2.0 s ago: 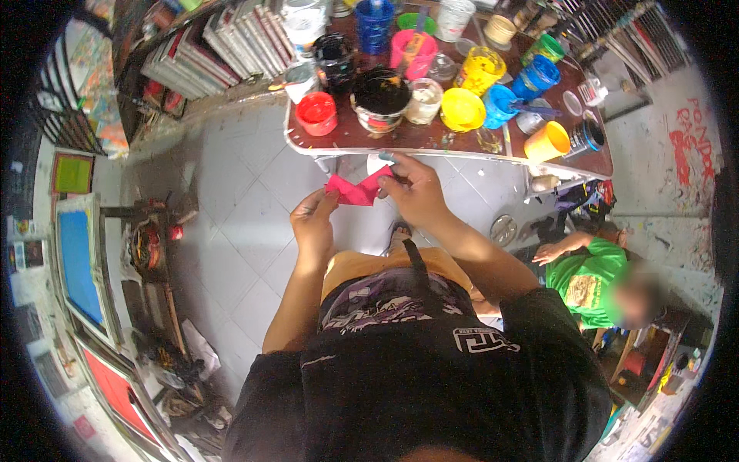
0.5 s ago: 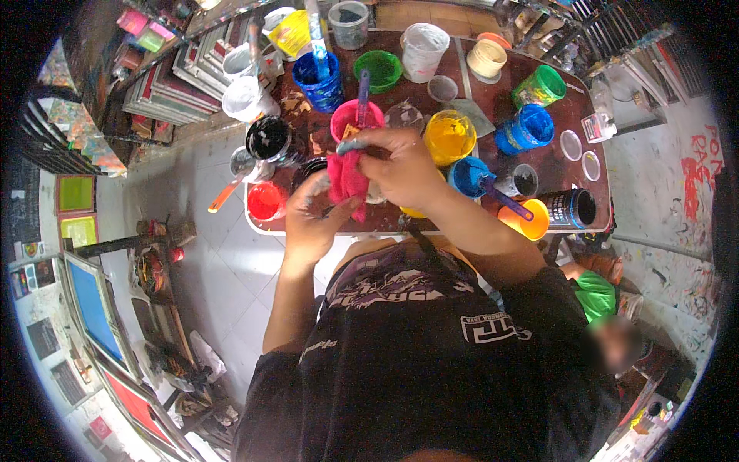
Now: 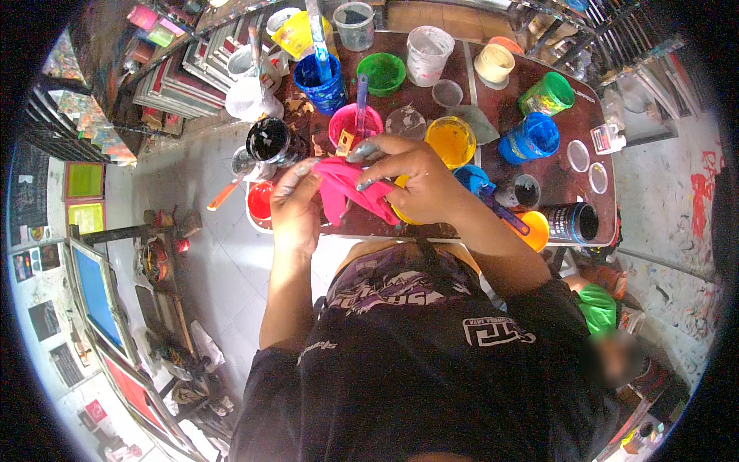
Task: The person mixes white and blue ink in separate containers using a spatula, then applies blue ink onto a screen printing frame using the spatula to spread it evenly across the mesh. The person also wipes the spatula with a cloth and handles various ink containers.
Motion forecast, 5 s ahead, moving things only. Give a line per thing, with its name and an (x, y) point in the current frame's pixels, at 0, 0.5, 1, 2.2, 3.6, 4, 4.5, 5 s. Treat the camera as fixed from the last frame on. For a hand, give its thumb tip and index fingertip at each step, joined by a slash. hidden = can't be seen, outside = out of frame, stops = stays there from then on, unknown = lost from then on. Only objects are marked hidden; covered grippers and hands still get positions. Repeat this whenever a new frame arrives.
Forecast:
pink cloth: (350, 188) (315, 167) (398, 131) (451, 142) (477, 112) hidden hidden hidden
long metal spatula with blue ink: (319, 40) (319, 40) (319, 40) (286, 34) (278, 55) (304, 60) (307, 61) (310, 46)
left hand: (313, 172)/(316, 158) (288, 169)/(280, 155) (326, 95)/(327, 86) (255, 3)/outside (266, 34)/(250, 20) (298, 39)/(286, 24) (299, 33)/(284, 18) (305, 37)/(291, 22)
right hand: (378, 184)/(355, 180) (358, 174)/(349, 131) (403, 144)/(400, 124) (460, 153)/(459, 129) (471, 109)/(470, 85) (347, 63)/(363, 28) (332, 95)/(323, 36) (306, 64)/(304, 31)

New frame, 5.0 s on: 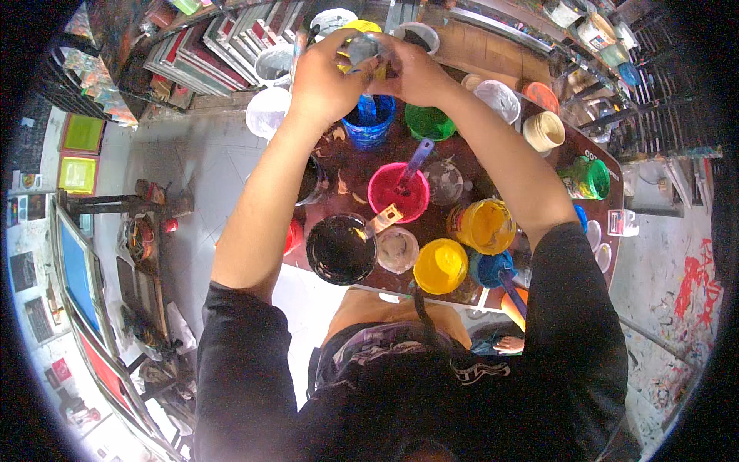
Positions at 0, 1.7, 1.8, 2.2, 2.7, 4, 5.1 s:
dark blue ink container: (368, 121) (393, 80) (398, 77) (392, 164) (213, 342) (168, 316) (178, 300)
long metal spatula with blue ink: (365, 69) (457, 63) (472, 67) (634, 288) (289, 448) (219, 382) (227, 337)
left hand: (370, 64)/(356, 38) (408, 111)/(372, 67) (414, 109)/(375, 60) (408, 173)/(311, 98) (248, 305)/(165, 324) (194, 305)/(144, 306) (211, 297)/(156, 290)
right hand: (360, 96)/(363, 47) (449, 70)/(450, 42) (466, 71)/(465, 38) (651, 263)/(709, 217) (410, 426)/(350, 420) (315, 444)/(268, 420) (311, 383)/(283, 355)

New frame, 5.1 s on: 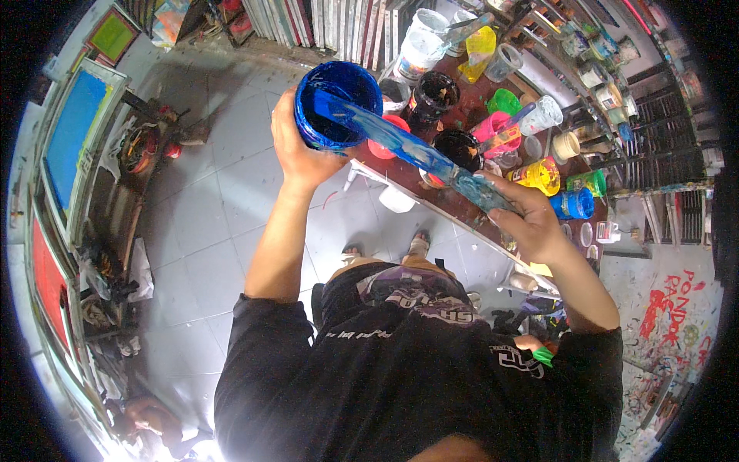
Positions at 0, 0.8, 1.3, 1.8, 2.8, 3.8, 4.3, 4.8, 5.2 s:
dark blue ink container: (338, 107) (348, 115) (355, 118) (341, 117) (339, 116) (319, 122) (313, 118) (303, 128) (315, 137)
long metal spatula with blue ink: (416, 151) (442, 189) (459, 196) (460, 183) (395, 76) (402, 152) (433, 179) (457, 141) (391, 100)
left hand: (355, 135)/(303, 89) (357, 135)/(319, 95) (364, 137)/(329, 94) (354, 134)/(315, 98) (368, 144)/(318, 91) (347, 146)/(289, 105) (333, 143)/(279, 104) (327, 144)/(279, 107) (337, 154)/(294, 113)
right hand: (491, 216)/(478, 177) (519, 250)/(500, 217) (546, 257)/(525, 226) (550, 236)/(528, 206) (452, 164)/(441, 128) (464, 236)/(451, 204) (501, 262)/(487, 228) (501, 227)/(503, 190) (422, 204)/(421, 167)

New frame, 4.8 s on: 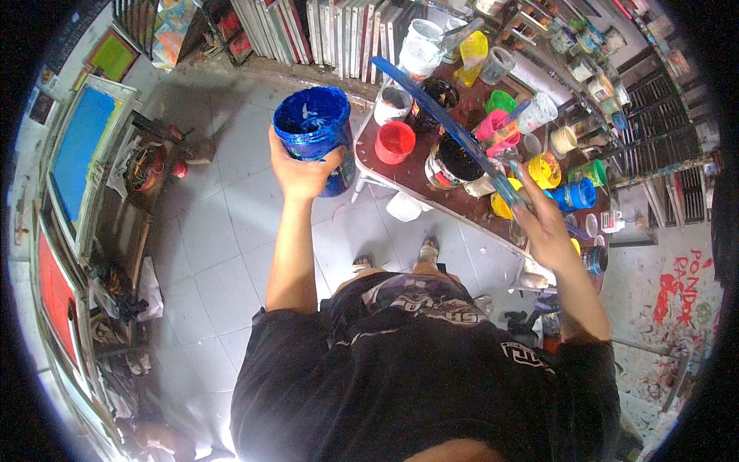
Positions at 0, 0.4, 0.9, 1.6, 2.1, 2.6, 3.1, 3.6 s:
dark blue ink container: (315, 133) (328, 141) (319, 141) (316, 136) (295, 128) (280, 134) (305, 149) (358, 163)
long metal spatula with blue ink: (460, 135) (397, 102) (324, 127) (362, 163) (383, 183) (415, 198) (409, 128) (384, 93)
left hand: (339, 147)/(292, 114) (349, 156)/(306, 120) (347, 154)/(293, 126) (344, 150)/(284, 128) (324, 143)/(262, 121) (309, 142)/(250, 121) (327, 161)/(281, 134) (377, 187)/(338, 135)
right hand: (509, 211)/(506, 176) (432, 196)/(429, 163) (391, 190)/(374, 157) (426, 225)/(407, 193) (463, 247)/(440, 215) (497, 249)/(476, 213) (451, 184)/(431, 175) (435, 157)/(416, 146)

